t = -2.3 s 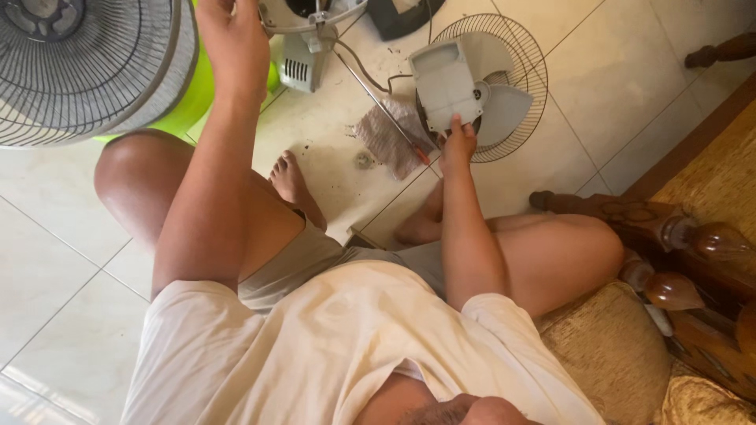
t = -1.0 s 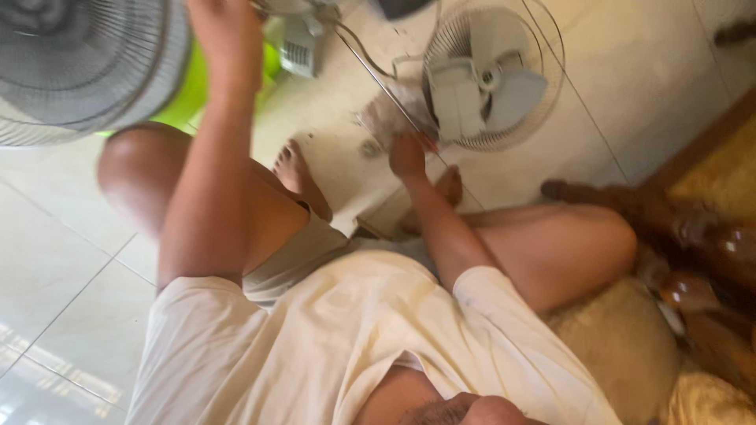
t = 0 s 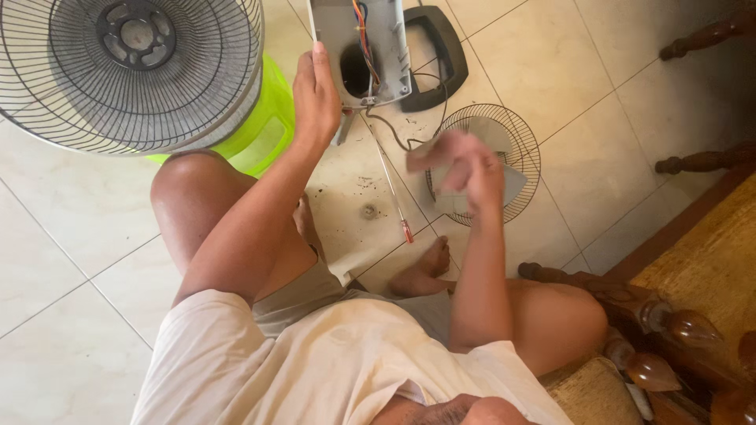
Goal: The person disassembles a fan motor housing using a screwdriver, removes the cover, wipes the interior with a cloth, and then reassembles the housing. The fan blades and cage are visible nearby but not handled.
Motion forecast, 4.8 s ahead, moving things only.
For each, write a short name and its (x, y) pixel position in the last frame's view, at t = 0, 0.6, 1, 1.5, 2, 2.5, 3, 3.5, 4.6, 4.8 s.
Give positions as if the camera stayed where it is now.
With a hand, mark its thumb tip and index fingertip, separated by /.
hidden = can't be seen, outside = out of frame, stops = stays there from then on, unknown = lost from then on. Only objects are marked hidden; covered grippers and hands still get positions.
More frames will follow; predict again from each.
pink mesh cloth: (446, 158) (387, 70) (402, 54) (404, 46) (407, 49) (409, 23) (418, 23) (420, 38) (342, 28) (346, 27)
gray fan housing with wires: (360, 47) (345, 41) (356, 43) (360, 45) (363, 43) (365, 47) (373, 50) (374, 53) (391, 22) (397, 24)
left hand: (317, 47)/(331, 70) (324, 66)/(333, 75) (331, 72)/(335, 78) (334, 75)/(339, 80) (337, 71)/(343, 80) (337, 69)/(342, 83) (344, 73)/(346, 84) (344, 71)/(347, 77) (371, 87)/(363, 60) (373, 91)/(364, 56)
right hand: (472, 148)/(457, 152) (408, 73)/(403, 67) (406, 77)/(419, 69) (406, 66)/(418, 67) (404, 58)/(420, 72) (407, 42)/(417, 50) (412, 50)/(421, 52) (423, 47)/(431, 39) (341, 54)/(353, 46) (346, 50)/(354, 42)

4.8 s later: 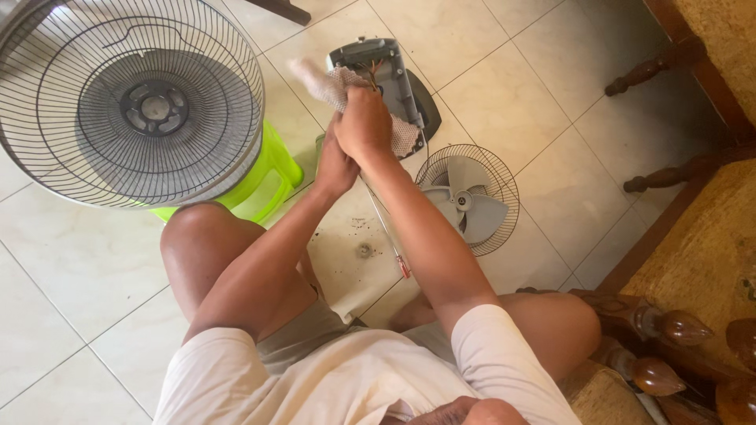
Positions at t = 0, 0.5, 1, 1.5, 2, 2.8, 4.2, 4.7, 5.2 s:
pink mesh cloth: (338, 90) (381, 94) (364, 132) (342, 152) (433, 84) (355, 95) (388, 130) (381, 143) (339, 144)
gray fan housing with wires: (380, 85) (365, 98) (375, 90) (365, 94) (368, 102) (388, 97) (357, 101) (363, 104) (373, 107)
left hand: (364, 139)/(354, 112) (359, 130)/(345, 108) (353, 137)/(346, 106) (359, 137)/(339, 109) (342, 122)/(336, 113) (332, 112)/(353, 115) (333, 111)/(331, 122) (332, 105)/(333, 115) (344, 123)/(343, 111)
right hand: (339, 108)/(345, 101) (388, 119)/(397, 94) (367, 169)/(366, 160) (365, 173)/(361, 162) (417, 133)/(423, 115) (353, 140)/(357, 131) (404, 173)/(400, 154) (395, 182)/(391, 170) (359, 195)/(354, 164)

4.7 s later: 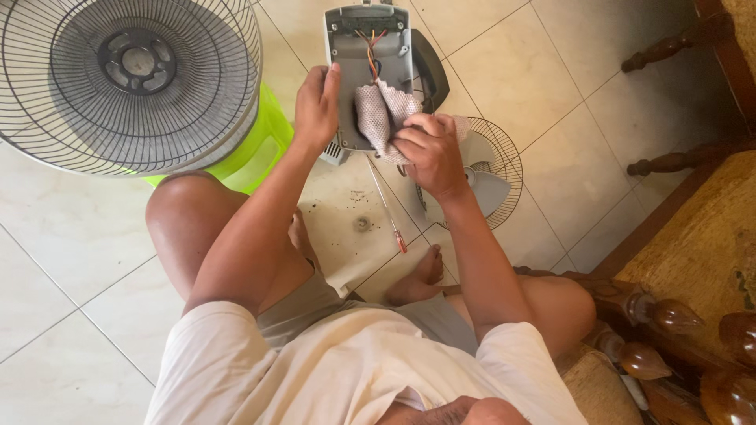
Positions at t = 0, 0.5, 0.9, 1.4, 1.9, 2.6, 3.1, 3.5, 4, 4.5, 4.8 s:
pink mesh cloth: (387, 114) (341, 113) (354, 126) (346, 47) (367, 63) (331, 74) (340, 76) (340, 79) (339, 73) (338, 64) (461, 53)
gray fan housing with wires: (370, 68) (380, 73) (392, 80) (400, 73) (396, 71) (393, 71) (403, 68) (403, 66) (404, 64) (401, 52) (381, 71)
left hand: (335, 68)/(336, 79) (347, 89)/(347, 75) (358, 87)/(353, 90) (347, 97)/(352, 91) (343, 77)/(344, 83) (358, 96)/(356, 79) (365, 99)/(364, 90) (364, 105)/(365, 95) (367, 116)/(356, 82) (369, 107)/(346, 71) (361, 99)/(335, 58)
right hand: (400, 157)/(396, 145) (361, 170)/(357, 136) (365, 161)/(373, 158) (366, 107)/(364, 57) (359, 111)/(355, 82) (337, 96)/(342, 61) (353, 77)/(363, 83) (353, 80)/(365, 83) (353, 73)/(367, 82) (356, 59)/(362, 68) (504, 46)/(496, 38)

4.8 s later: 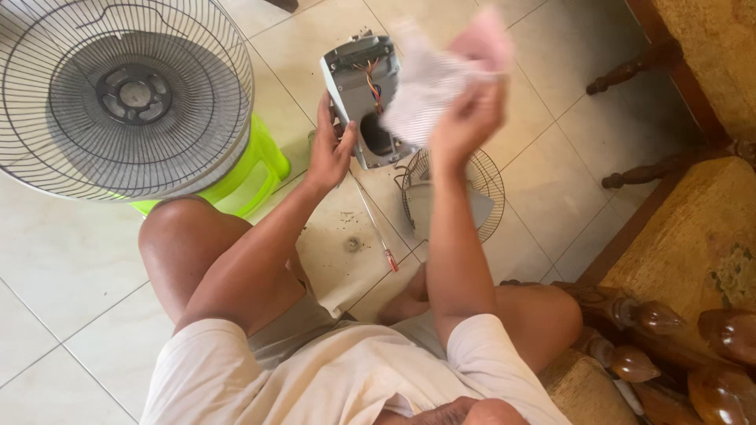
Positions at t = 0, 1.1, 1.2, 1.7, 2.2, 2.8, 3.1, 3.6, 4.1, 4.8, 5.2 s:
pink mesh cloth: (439, 80) (390, 106) (389, 104) (386, 106) (385, 109) (426, 126) (396, 130) (428, 135) (356, 173) (351, 167) (353, 164)
left hand: (350, 125)/(325, 89) (345, 123)/(324, 90) (346, 122)/(325, 90) (344, 120)/(327, 88) stops
right hand: (476, 73)/(469, 67) (401, 105)/(406, 101) (401, 105)/(412, 106) (403, 109)/(413, 110) (403, 112)/(412, 111) (437, 116)/(432, 124) (406, 130)/(415, 131) (443, 135)/(443, 120) (371, 171)/(371, 160) (360, 172)/(371, 167) (365, 172)/(371, 165)

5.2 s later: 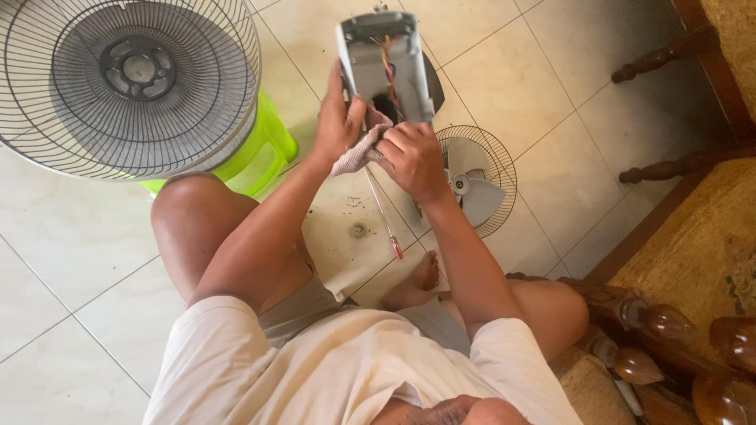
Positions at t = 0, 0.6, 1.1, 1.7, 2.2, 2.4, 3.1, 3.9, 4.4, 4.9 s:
pink mesh cloth: (363, 146) (361, 130) (368, 118) (369, 128) (378, 122) (357, 107) (354, 95) (495, 34) (502, 67) (454, 83)
gray fan housing with wires: (384, 71) (387, 69) (387, 69) (389, 72) (387, 63) (391, 71) (390, 74) (374, 83) stops
left hand: (357, 96)/(337, 58) (366, 96)/(340, 61) (357, 78)/(346, 79) (358, 77)/(348, 83) (357, 75)/(350, 80) (355, 75)/(350, 81) (347, 65)/(339, 67) (330, 57)/(325, 60) (333, 52)/(330, 56) (337, 54)/(333, 59)
right hand: (374, 156)/(381, 148) (370, 145)/(381, 127) (373, 129)/(372, 105) (377, 138)/(385, 127) (392, 102)/(395, 94) (362, 116)/(366, 96) (362, 102)/(364, 95) (501, 45)/(493, 44) (542, 73)/(536, 49) (495, 68)/(499, 54)

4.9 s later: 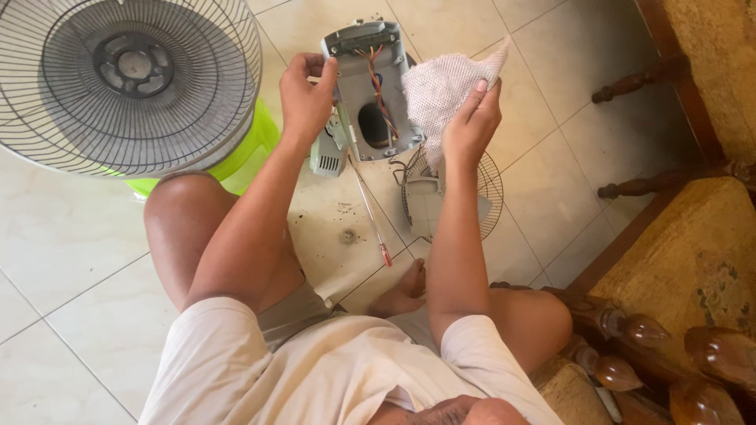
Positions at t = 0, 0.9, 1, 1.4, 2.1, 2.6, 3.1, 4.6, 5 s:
pink mesh cloth: (446, 94) (430, 92) (442, 99) (421, 115) (451, 82) (457, 86) (394, 99) (393, 102) (390, 86)
left hand: (333, 60)/(329, 64) (332, 60)/(328, 63) (332, 60)/(327, 63) (335, 59)/(330, 63) (335, 60)/(330, 63) (336, 62)/(331, 64) (336, 60)/(331, 63) (346, 86)/(322, 57) (344, 89)/(320, 64)
right hand: (487, 82)/(490, 69) (444, 95)/(443, 81) (454, 93)/(459, 82) (422, 113)/(431, 83) (463, 89)/(459, 80) (471, 78)/(485, 66) (405, 94)/(420, 72) (405, 89)/(411, 71) (403, 76)/(412, 90)

